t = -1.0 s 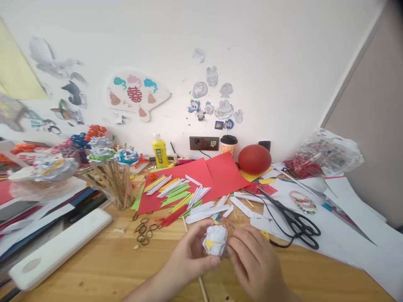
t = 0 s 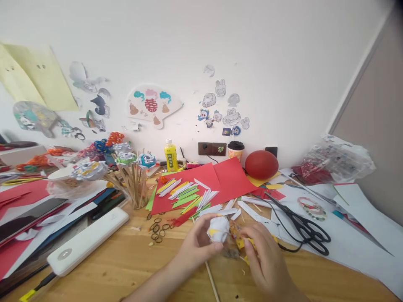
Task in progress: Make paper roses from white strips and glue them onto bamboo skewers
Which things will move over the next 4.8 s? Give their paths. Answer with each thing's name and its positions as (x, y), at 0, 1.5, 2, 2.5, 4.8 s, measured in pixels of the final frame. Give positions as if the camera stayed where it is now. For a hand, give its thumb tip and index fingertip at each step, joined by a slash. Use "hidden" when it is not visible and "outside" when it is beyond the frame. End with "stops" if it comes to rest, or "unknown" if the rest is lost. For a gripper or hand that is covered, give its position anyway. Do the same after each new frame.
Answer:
white and yellow paper rose: (218, 230) (177, 202) (175, 202) (180, 204) (219, 241)
bamboo skewer: (209, 273) (224, 223) hidden hidden (241, 269)
left hand: (222, 249)/(219, 219) (174, 194)/(179, 194) (171, 193)/(177, 192) (175, 196)/(184, 193) (211, 237)/(220, 231)
right hand: (249, 243)/(239, 239) (252, 241)/(249, 242) unknown

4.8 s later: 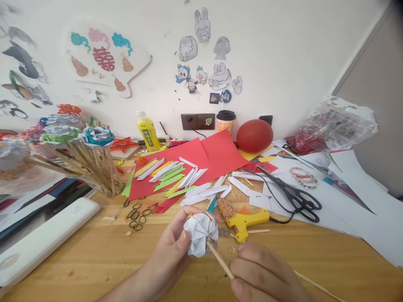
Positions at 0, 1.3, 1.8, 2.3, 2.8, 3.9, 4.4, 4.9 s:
white and yellow paper rose: (201, 233) (207, 230) (209, 237) (213, 246) (214, 253) (210, 237) (206, 235) (203, 231)
bamboo skewer: (228, 270) (266, 274) (273, 275) (285, 278) (300, 265) (270, 275) (233, 263) (227, 259)
left hand: (189, 231)/(203, 219) (194, 224)/(206, 208) (199, 223)/(213, 221) (208, 230)/(218, 231) (208, 233)/(221, 233) (211, 251)/(211, 228) (210, 250)/(211, 230) (205, 245)/(211, 230)
right hand: (248, 285)/(234, 295) (250, 268)/(242, 263) (250, 260)/(241, 261) (260, 255)/(254, 272) (268, 252)/(255, 257) (264, 279)/(242, 265) (248, 281)/(234, 284) (244, 281)/(230, 281)

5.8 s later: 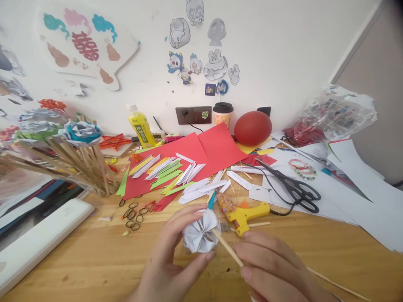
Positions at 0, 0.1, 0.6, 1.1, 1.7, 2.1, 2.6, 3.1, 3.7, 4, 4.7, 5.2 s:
white and yellow paper rose: (201, 231) (202, 232) (201, 230) (201, 232) (206, 233) (204, 229) (203, 225) (200, 221) (203, 224) (210, 234) (211, 229) (216, 231)
bamboo skewer: (238, 260) (242, 259) (239, 254) (240, 259) (274, 267) (265, 268) (282, 262) (257, 267) (286, 268) (279, 263) (288, 207) (292, 283)
left hand: (204, 249)/(200, 218) (205, 248)/(201, 218) (206, 246)/(204, 217) (207, 246)/(205, 217) (207, 245)/(211, 219) (208, 244)/(208, 214) (206, 239)/(205, 210) (208, 234)/(204, 202) (211, 235)/(210, 203) (204, 221)/(218, 222) (222, 247)/(215, 212) (227, 252)/(219, 218)
right hand: (262, 286)/(241, 282) (259, 283)/(243, 280) (253, 274)/(237, 270) (254, 275)/(239, 275) (250, 260)/(237, 260) (268, 278)/(245, 263) (257, 251)/(241, 253) (240, 260)/(226, 258) (256, 242)/(243, 252) (219, 253)/(213, 215) (265, 210)/(238, 212) (248, 257)/(235, 263)

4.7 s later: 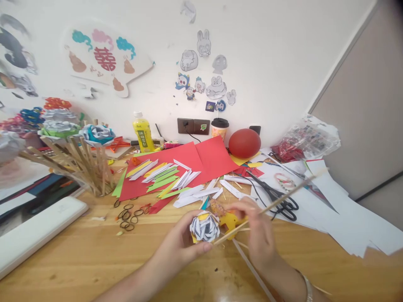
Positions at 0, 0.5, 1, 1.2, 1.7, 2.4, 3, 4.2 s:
white and yellow paper rose: (205, 228) (208, 230) (208, 227) (206, 235) (197, 247) (205, 250) (205, 257) (203, 235)
bamboo skewer: (268, 208) (266, 263) (261, 264) (286, 229) (275, 259) (247, 208) (228, 207) (268, 277)
left hand: (214, 243)/(208, 214) (217, 248)/(212, 219) (215, 246)/(212, 220) (216, 256)/(209, 225) (214, 267)/(207, 236) (208, 272)/(213, 222) (217, 285)/(222, 256) outside/(224, 208)
right hand: (250, 211)/(229, 213) (235, 243)/(224, 253) (227, 232)/(221, 248) (231, 223)/(226, 247) (222, 247)/(215, 263) (237, 210)/(231, 230) (214, 224)/(212, 235) (234, 219)/(205, 204)

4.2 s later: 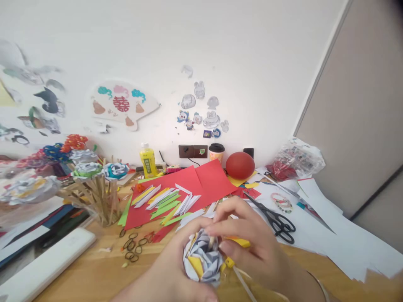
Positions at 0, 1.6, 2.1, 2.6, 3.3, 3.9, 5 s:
white and yellow paper rose: (203, 258) (230, 272) (224, 261) (218, 252) (204, 197) (204, 188) (204, 194)
bamboo skewer: (244, 285) hidden hidden (242, 279) (227, 242) (235, 251) (213, 219)
left hand: outside/(219, 235) outside/(271, 260) unknown

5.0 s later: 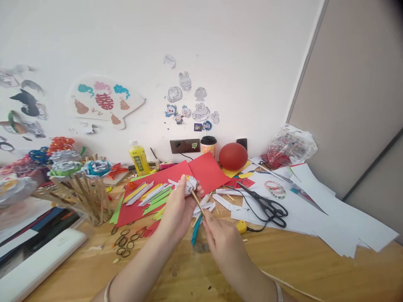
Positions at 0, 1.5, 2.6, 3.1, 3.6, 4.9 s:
white and yellow paper rose: (189, 185) (182, 186) (166, 177) (186, 183) (191, 183) (193, 180)
bamboo skewer: (201, 210) (204, 222) (188, 243) (201, 245) (206, 252) (213, 247)
yellow hot glue gun: (238, 226) (238, 226) (237, 195) (225, 236) (223, 238) (223, 232)
left hand: (186, 175)/(194, 183) (174, 175)/(195, 186) (149, 170)/(172, 169) (174, 176)/(198, 181) (181, 175)/(204, 176) (185, 175)/(202, 176)
right hand: (209, 222)/(198, 210) (206, 227)/(195, 212) (235, 202)/(231, 192) (221, 229)/(218, 223) (226, 228)/(220, 228) (229, 222)/(226, 232)

